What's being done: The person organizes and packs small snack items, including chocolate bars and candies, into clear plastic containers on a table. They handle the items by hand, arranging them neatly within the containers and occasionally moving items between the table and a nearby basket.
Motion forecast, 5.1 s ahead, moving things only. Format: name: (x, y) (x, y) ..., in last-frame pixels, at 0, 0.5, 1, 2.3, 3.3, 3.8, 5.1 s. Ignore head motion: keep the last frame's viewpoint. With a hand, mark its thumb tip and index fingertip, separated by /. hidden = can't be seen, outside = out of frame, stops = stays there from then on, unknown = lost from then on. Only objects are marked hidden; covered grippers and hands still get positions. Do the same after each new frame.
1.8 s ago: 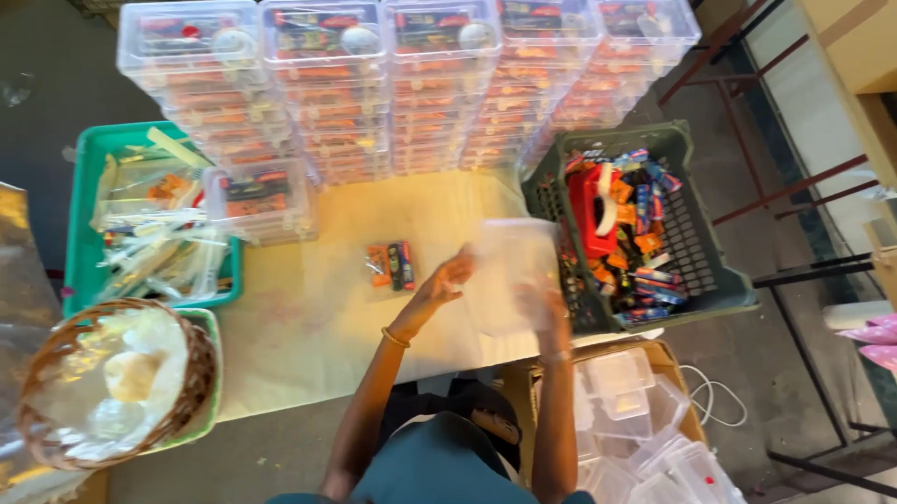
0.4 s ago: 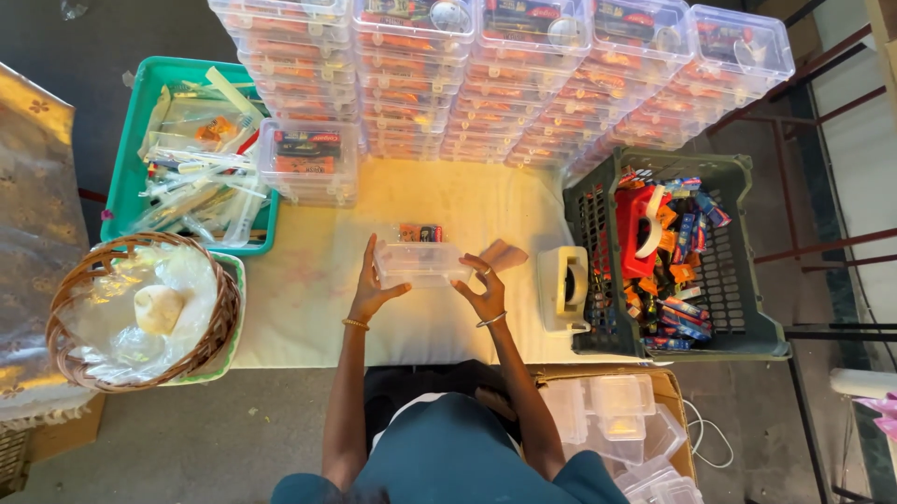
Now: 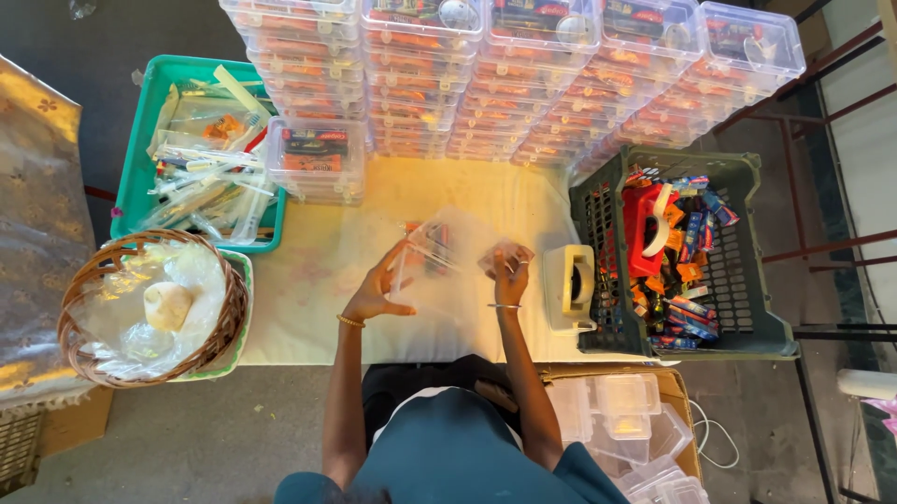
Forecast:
clear plastic hinged container: (446, 266) (447, 269) (420, 236) (428, 272) stops
wrapped bundle of small orange, black and red items: (428, 241) (428, 241) hidden (486, 250) (417, 273) stops
left hand: (413, 308)/(399, 237) (410, 283)/(405, 256) (389, 241)/(382, 225) (406, 278)/(385, 272) (415, 292)/(415, 257) (412, 300)/(419, 263) (400, 289)/(411, 262)
right hand: (493, 253)/(499, 242) (492, 256)/(477, 257) (461, 272)/(448, 281) (513, 269)/(512, 271) (455, 279)/(453, 280) (449, 278)/(460, 263) (443, 298)/(437, 265)

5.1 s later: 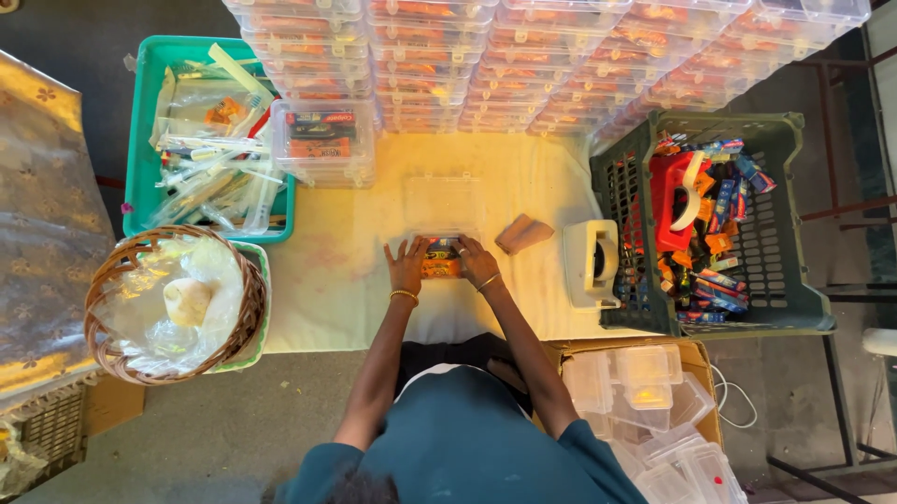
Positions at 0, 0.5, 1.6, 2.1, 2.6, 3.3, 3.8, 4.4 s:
left hand: (415, 266)/(425, 238) (412, 266)/(420, 240) (418, 268)/(398, 248) (414, 263)/(429, 245) (413, 261)/(407, 240) (391, 243)/(402, 245) (413, 253)/(409, 245) (418, 258)/(405, 245)
right hand: (459, 274)/(452, 240) (470, 278)/(464, 240) (473, 252)/(492, 236) (466, 262)/(487, 234) (492, 222)/(489, 220) (477, 233)/(473, 222) (469, 265)/(495, 238) (469, 269)/(488, 257)

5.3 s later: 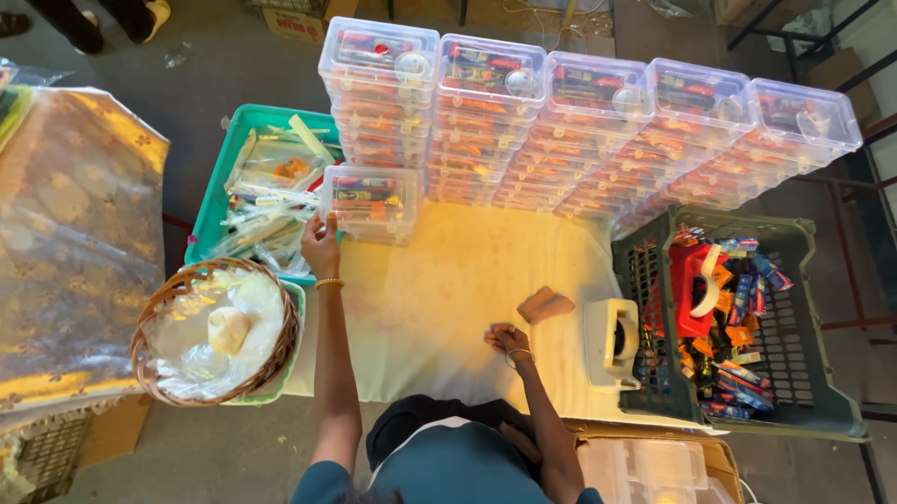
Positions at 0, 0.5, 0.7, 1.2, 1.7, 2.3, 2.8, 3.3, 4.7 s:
clear plastic hinged container: (369, 199) (376, 188) (378, 187) (369, 180) (362, 181) stops
wrapped bundle of small orange, black and red items: (367, 197) (375, 187) (377, 187) (368, 178) (360, 178) stops
left hand: (331, 212)/(324, 210) (342, 203)/(327, 202) (383, 208)/(348, 182) (399, 212)/(367, 172) (432, 258)/(401, 221) (479, 373)/(473, 310) stops
right hand: (496, 327)/(492, 325) (496, 326)/(492, 326) (495, 326)/(491, 326) (491, 325)/(488, 325) (503, 316)/(506, 311) (728, 341)/(737, 338) (732, 337)/(737, 330) (675, 351)/(704, 340) (706, 354)/(710, 353)

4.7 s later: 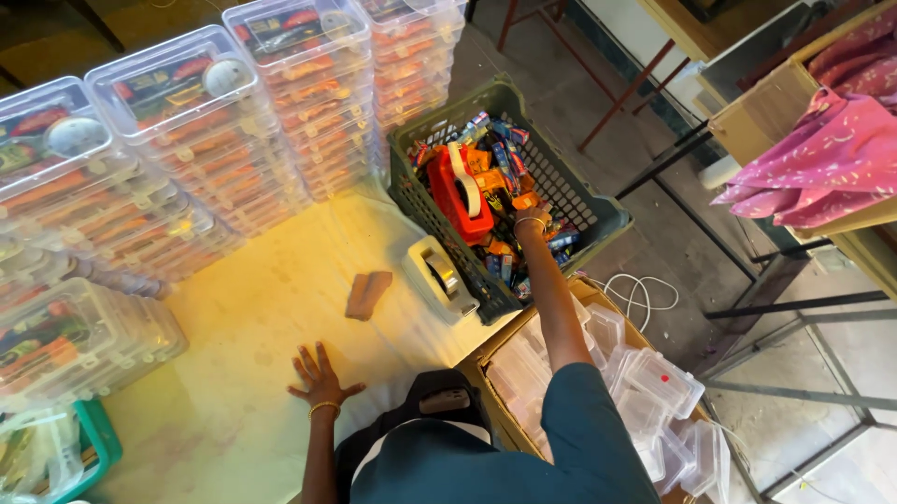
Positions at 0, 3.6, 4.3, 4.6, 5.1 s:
small brown cloth: (367, 294) (281, 359) (285, 340) (255, 332) (261, 317)
slim blue and red carton: hidden (298, 388) (252, 332) (254, 320) (237, 356)
left hand: (368, 389)/(317, 342) outside/(443, 477) (268, 339)/(274, 329) (262, 341)/(257, 330) (260, 343)/(241, 331)
right hand: (523, 219)/(526, 216) (292, 405)/(266, 353) (271, 346)/(272, 332) (254, 343)/(253, 319) (254, 341)/(243, 327)

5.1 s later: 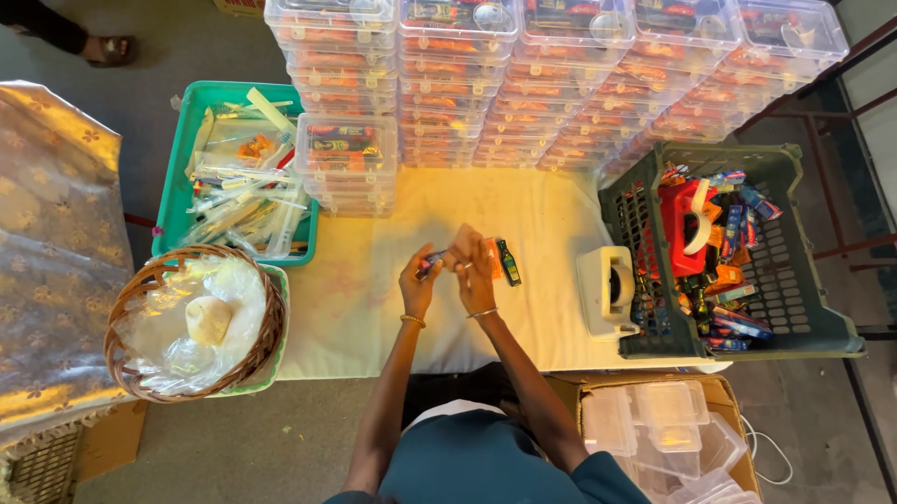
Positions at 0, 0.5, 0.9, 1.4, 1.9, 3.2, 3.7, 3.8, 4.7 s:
small brown cloth: (467, 246) (469, 265) (474, 284) (466, 274) (471, 289) (490, 259) (502, 260) (499, 255) (467, 264)
slim blue and red carton: (432, 263) (443, 262) (453, 270) (439, 265) (459, 281) (463, 279) (457, 255) (436, 241) (453, 277)
left hand: (449, 265)/(440, 246) (450, 264)/(448, 253) (451, 269)/(449, 250) (438, 253)/(430, 250) (447, 262)/(449, 245) (452, 266)/(450, 277) (446, 276)/(446, 266) (432, 262)/(429, 254) (460, 274)/(454, 268)
right hand: (458, 262)/(455, 245) (468, 260)/(464, 254) (472, 256)/(455, 284) (464, 263)/(461, 273) (467, 260)/(449, 280) (488, 253)/(486, 249) (516, 250)/(509, 245) (514, 249)/(509, 241) (494, 256)/(476, 247)

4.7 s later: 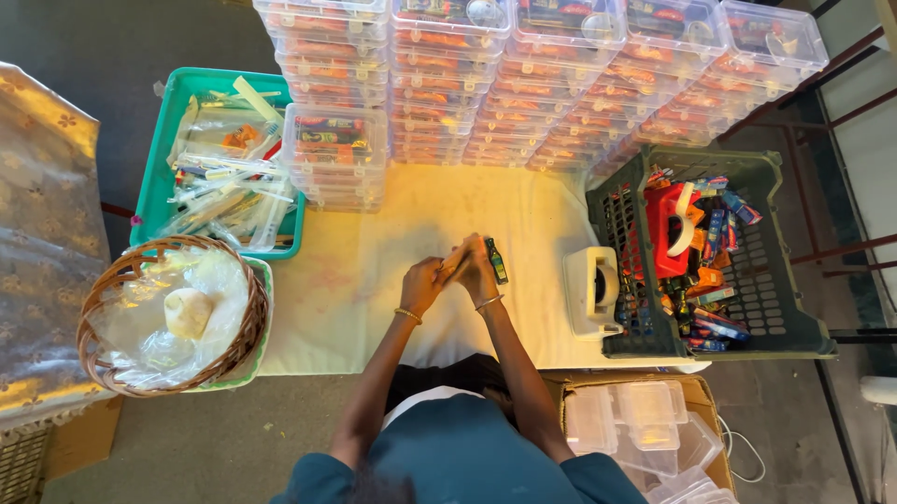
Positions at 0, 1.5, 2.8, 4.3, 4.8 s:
small brown cloth: (460, 259) (414, 279) (421, 280) (480, 247) (467, 250)
left hand: (453, 269)/(447, 263) (352, 488)/(383, 488) (381, 488)/(401, 468) (450, 264)/(447, 272) (433, 256)/(429, 267)
right hand: (487, 251)/(469, 243) (419, 292)/(413, 278) (420, 306)/(415, 284) (481, 234)/(480, 231) (457, 245)/(456, 254)

